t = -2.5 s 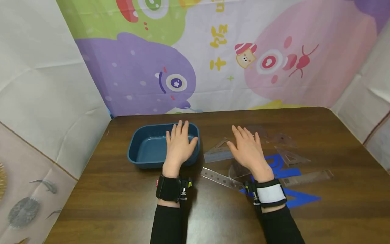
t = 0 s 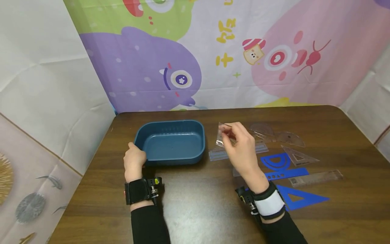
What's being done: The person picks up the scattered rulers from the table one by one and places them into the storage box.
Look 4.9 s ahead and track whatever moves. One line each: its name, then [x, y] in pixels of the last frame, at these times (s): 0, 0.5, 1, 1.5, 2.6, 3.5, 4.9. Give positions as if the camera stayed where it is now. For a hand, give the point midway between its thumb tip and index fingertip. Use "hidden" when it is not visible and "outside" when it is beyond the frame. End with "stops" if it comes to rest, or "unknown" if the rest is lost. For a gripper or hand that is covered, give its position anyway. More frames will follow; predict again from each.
clear stencil ruler: [221, 135] [205, 137] [184, 143] [183, 146] [182, 149] [178, 148] [178, 148]
right hand: [218, 130] [210, 131] [197, 144] [192, 149] [193, 155] [231, 153] [238, 167]

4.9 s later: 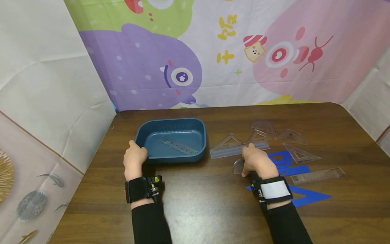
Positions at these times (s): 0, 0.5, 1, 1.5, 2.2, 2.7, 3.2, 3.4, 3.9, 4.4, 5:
clear protractor: [241, 166] [240, 166] [236, 149] [219, 138] [198, 147] [194, 148] [190, 149] stops
right hand: [239, 165] [237, 163] [233, 149] [221, 138] [197, 148] [194, 151] [190, 153] [190, 152] [217, 143] [232, 149] [234, 153]

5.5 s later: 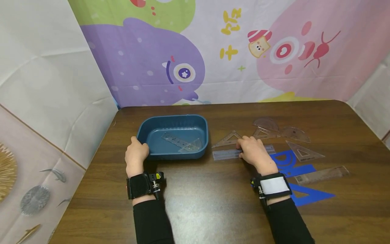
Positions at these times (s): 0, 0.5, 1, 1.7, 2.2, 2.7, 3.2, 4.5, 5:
translucent bluish straight ruler: [243, 153] [244, 159] [243, 158] [243, 156] [241, 150] [241, 145] [242, 132] [192, 146] [180, 148]
right hand: [235, 152] [238, 157] [238, 157] [237, 154] [234, 151] [235, 144] [235, 133] [185, 147] [178, 148]

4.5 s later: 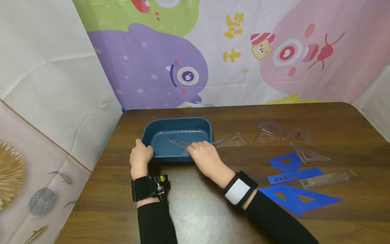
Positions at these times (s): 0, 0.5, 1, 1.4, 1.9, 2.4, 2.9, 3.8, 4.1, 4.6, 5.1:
translucent bluish straight ruler: [195, 148] [183, 150] [179, 148] stops
clear isosceles set square: [236, 140] [236, 140] [236, 140] [236, 140] [236, 140] [230, 141] [230, 141] [228, 134] [228, 123] [206, 130] [196, 148]
right hand: [189, 150] [181, 150] [179, 151] [185, 139] [215, 124] [225, 135] [228, 139] [229, 134] [230, 127] [211, 130] [199, 145]

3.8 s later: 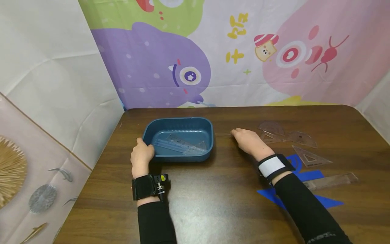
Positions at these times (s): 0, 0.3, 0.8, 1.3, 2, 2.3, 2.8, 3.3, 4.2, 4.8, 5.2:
clear isosceles set square: [230, 135] [230, 124] [208, 130] [197, 148] [195, 149] stops
small clear pinkish set square: [268, 138] [268, 138] [268, 138] [268, 138] [268, 138] [268, 138] [268, 138] [265, 139] [260, 144] [256, 141] [253, 134]
right hand: [231, 134] [231, 128] [213, 130] [201, 145] [199, 148] [199, 148] [213, 134] [251, 136] [255, 142] [250, 137] [248, 134]

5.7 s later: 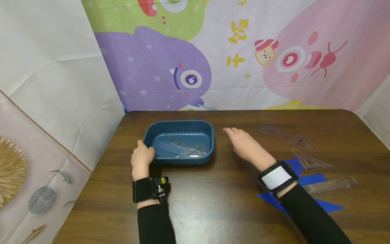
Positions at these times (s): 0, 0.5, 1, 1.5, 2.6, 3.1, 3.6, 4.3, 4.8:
small clear pinkish set square: [228, 134] [202, 140] [194, 149] stops
clear pinkish protractor: [272, 131] [272, 131] [272, 131] [272, 131] [272, 131] [270, 130] [265, 132] [260, 127] [241, 127]
right hand: [226, 136] [203, 140] [194, 149] [195, 149] [242, 120] [255, 126] [255, 132] [252, 128] [237, 130]

